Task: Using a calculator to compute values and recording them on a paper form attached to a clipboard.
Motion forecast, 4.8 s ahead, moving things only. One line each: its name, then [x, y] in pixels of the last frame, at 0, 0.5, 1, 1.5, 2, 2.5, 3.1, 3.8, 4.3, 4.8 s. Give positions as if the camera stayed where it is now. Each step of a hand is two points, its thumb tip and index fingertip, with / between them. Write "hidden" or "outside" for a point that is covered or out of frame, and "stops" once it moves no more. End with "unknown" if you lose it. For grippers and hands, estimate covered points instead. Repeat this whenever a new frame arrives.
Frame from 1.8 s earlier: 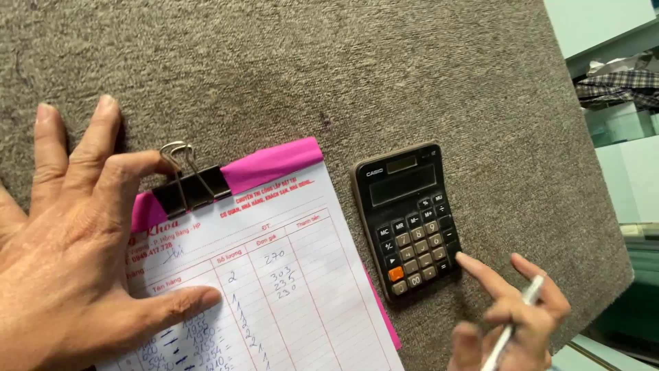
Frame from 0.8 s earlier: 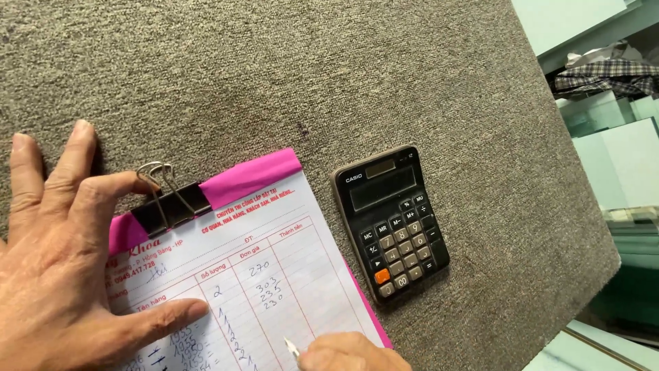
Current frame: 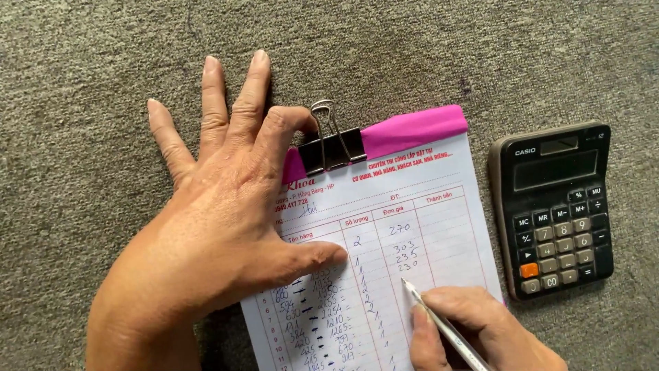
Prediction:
white ballpoint pen: [449, 332] [452, 335] [461, 332] [470, 328] [457, 331] [532, 317] [614, 301] outside [520, 339] [531, 323]
left hand: [341, 267]/[313, 136] [339, 269]/[314, 139] [339, 266]/[315, 136] [340, 267]/[315, 136] [341, 269]/[316, 136] [340, 255]/[322, 143] [220, 277]/[170, 241] [295, 327]/[238, 286] [290, 334]/[229, 287] [290, 333]/[228, 289]
right hand: [419, 311]/[427, 298] [424, 316]/[432, 304] [430, 306]/[439, 295] [440, 300]/[449, 294] [428, 312]/[436, 301] [520, 347]/[499, 310] [596, 279]/[596, 255] [529, 368]/[532, 310] [494, 327]/[511, 263] [514, 309]/[528, 249]

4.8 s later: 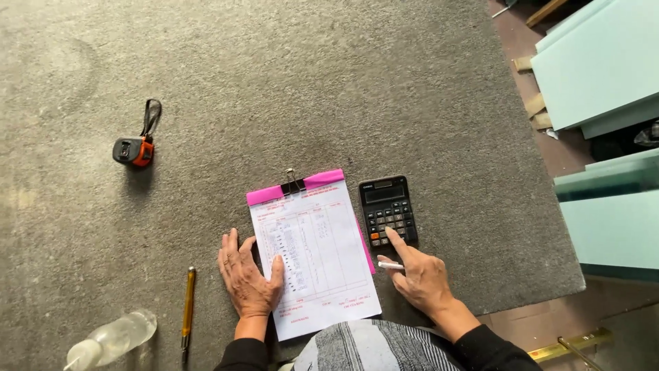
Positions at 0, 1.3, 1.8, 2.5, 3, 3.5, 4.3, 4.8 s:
white ballpoint pen: [392, 266] [395, 276] [396, 268] [410, 255] [413, 258] [410, 256] [414, 264] [413, 314]
left hand: [276, 258]/[253, 239] [287, 255]/[254, 240] [287, 255]/[253, 240] [289, 255]/[254, 240] [292, 255]/[256, 239] [291, 255]/[254, 240] [291, 260]/[253, 239] [274, 269]/[251, 236]
right hand: [388, 261]/[389, 229] [386, 268]/[392, 238] [386, 264]/[394, 232] [399, 250]/[412, 222] [402, 252]/[416, 223] [399, 249]/[414, 220] [404, 257]/[412, 229] [404, 291]/[390, 282]

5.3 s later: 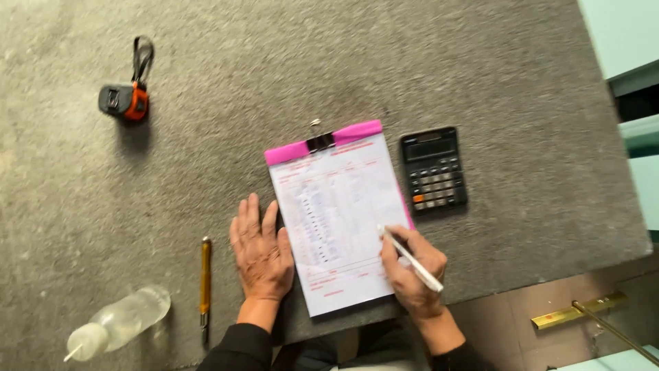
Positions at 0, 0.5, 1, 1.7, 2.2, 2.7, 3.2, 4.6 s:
white ballpoint pen: [412, 260] [388, 237] [384, 238] [387, 238] [388, 235] [392, 237] [453, 260] [448, 237]
left hand: [283, 229]/[274, 203] [289, 229]/[274, 202] [301, 236]/[274, 202] [306, 237]/[274, 202] [308, 239]/[274, 202] [313, 243]/[275, 199] [303, 234]/[268, 199] [301, 230]/[269, 193]
right hand: [386, 239]/[387, 230] [365, 218]/[366, 216] [363, 216]/[363, 216] [366, 216]/[367, 216] [368, 212]/[369, 212] [368, 214]/[369, 214] [444, 246]/[434, 233] [437, 227]/[446, 194]

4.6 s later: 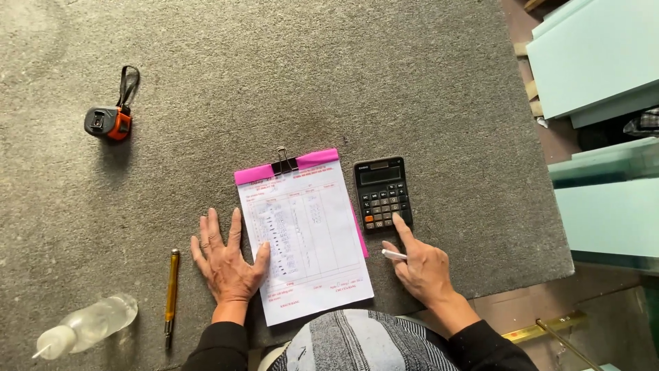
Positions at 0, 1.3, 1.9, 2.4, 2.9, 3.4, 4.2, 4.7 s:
white ballpoint pen: [395, 255] [399, 256] [390, 246] [402, 237] [392, 263] [389, 256] [395, 252] [397, 254]
right hand: [386, 246]/[395, 216] [389, 249]/[400, 216] [382, 236]/[391, 208] [393, 231]/[404, 203] [383, 252]/[389, 223] [378, 249]/[388, 218] [384, 240]/[391, 216] [384, 243]/[390, 220]

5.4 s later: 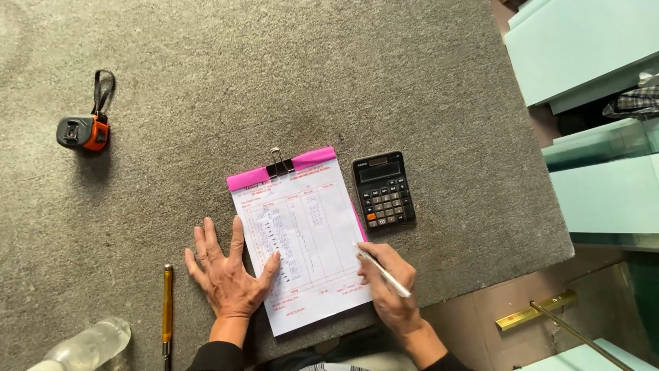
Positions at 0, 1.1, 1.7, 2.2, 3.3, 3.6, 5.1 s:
white ballpoint pen: [384, 272] [344, 259] [347, 255] [350, 255] [387, 263] [378, 262] [408, 238]
right hand: [365, 260]/[359, 247] [323, 238]/[324, 238] [327, 235]/[328, 235] [330, 235]/[331, 234] [381, 248]/[380, 230] [371, 250]/[374, 224] [399, 226]/[418, 201]

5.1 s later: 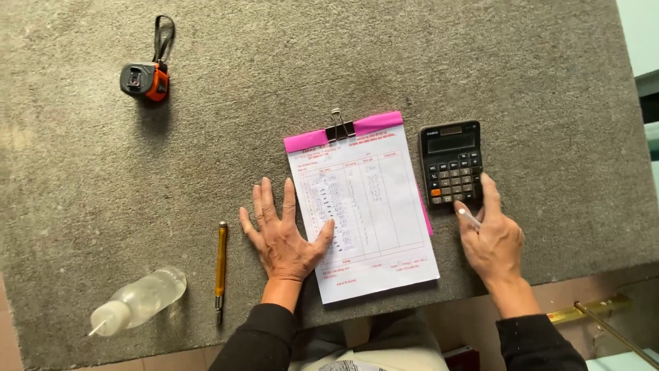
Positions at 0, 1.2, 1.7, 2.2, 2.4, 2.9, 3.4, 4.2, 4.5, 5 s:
white ballpoint pen: [470, 218] [460, 218] [463, 209] [470, 229] [479, 227] [437, 243] [411, 232] stops
right hand: [461, 204]/[485, 179] [450, 207]/[468, 182] [451, 198]/[472, 174] [456, 210]/[470, 190] [476, 209]/[477, 196] [418, 226]/[411, 214] [386, 211]/[389, 207] [380, 213]/[385, 211] [383, 212]/[387, 209] [386, 211]/[390, 210]

